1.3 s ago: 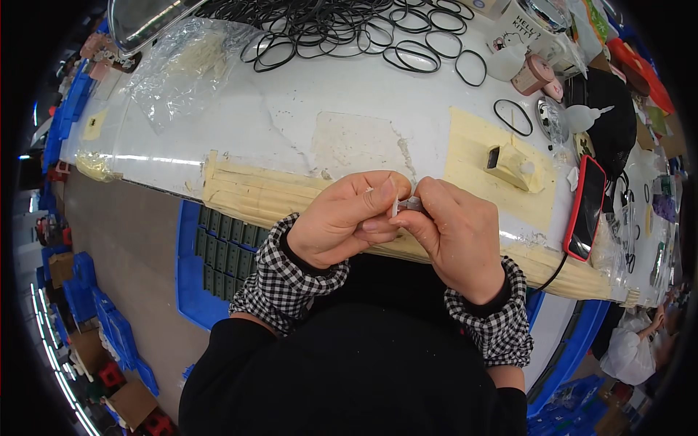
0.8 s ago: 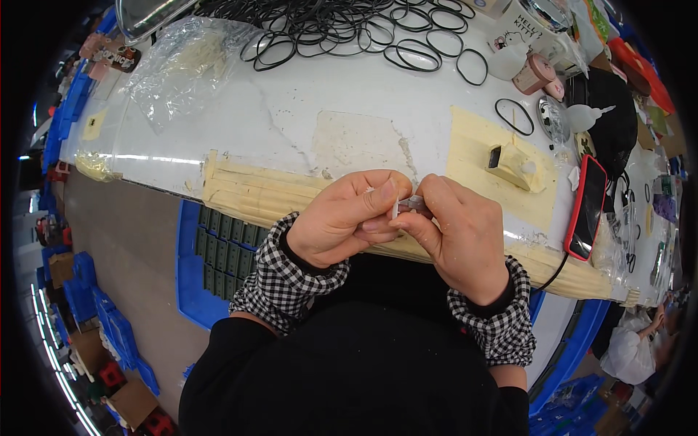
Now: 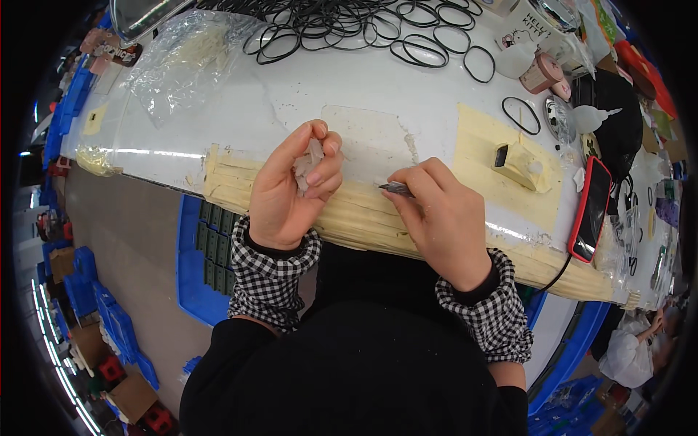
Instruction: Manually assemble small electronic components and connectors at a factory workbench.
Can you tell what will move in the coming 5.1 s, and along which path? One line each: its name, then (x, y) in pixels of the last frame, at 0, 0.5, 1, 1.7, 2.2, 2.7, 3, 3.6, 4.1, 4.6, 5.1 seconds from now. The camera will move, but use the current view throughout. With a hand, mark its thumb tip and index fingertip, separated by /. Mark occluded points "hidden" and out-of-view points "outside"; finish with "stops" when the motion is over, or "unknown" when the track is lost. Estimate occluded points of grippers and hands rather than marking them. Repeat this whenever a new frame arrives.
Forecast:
small metal trimming blade: (398, 189) (429, 170) (422, 187) (415, 194) (416, 193) (414, 186) (388, 181) (360, 175) (379, 182) (447, 203) (443, 171)
handful of small translucent plastic parts: (309, 166) (331, 162) (394, 187) (397, 192) (399, 190) (338, 157) (328, 167) (291, 155) (297, 162) (396, 166) (408, 167)
left hand: (302, 128)/(319, 134) (353, 144)/(371, 147) (385, 157)/(398, 179) (388, 160)/(403, 180) (390, 160)/(404, 182) (330, 134)/(341, 154) (352, 150)/(363, 158) (287, 131)/(303, 145) (289, 126)/(305, 129) (392, 149)/(416, 168) (396, 148)/(404, 170)
right hand: (397, 197)/(405, 187) (409, 172)/(419, 166) (394, 207)/(422, 185) (391, 208)/(426, 198) (392, 209)/(424, 196) (387, 196)/(417, 189) (371, 182)/(381, 175) (378, 174)/(361, 153) (383, 174)/(379, 159) (416, 176)/(420, 146) (406, 192)/(436, 170)

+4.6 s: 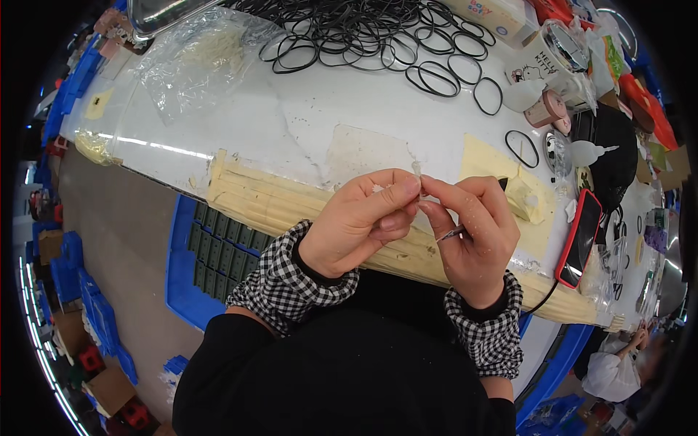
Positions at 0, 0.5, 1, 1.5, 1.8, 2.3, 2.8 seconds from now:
small metal trimming blade: (452, 232) (449, 202) (435, 210) (431, 213) (431, 211) (429, 211) (423, 233)
handful of small translucent plastic parts: (406, 193) (418, 195) (417, 205) (415, 207) (414, 207) (411, 206) (404, 200)
left hand: (404, 177)/(425, 196) (408, 176)/(414, 198) (409, 185)/(411, 205) (408, 187)/(410, 206) (405, 188)/(408, 207) (404, 190)/(408, 203) (402, 186)/(404, 199)
right hand: (424, 204)/(432, 178) (413, 219)/(443, 200) (412, 219)/(445, 212) (412, 223)/(442, 215) (412, 220)/(443, 215) (411, 219)/(442, 216) (406, 236)/(439, 228)

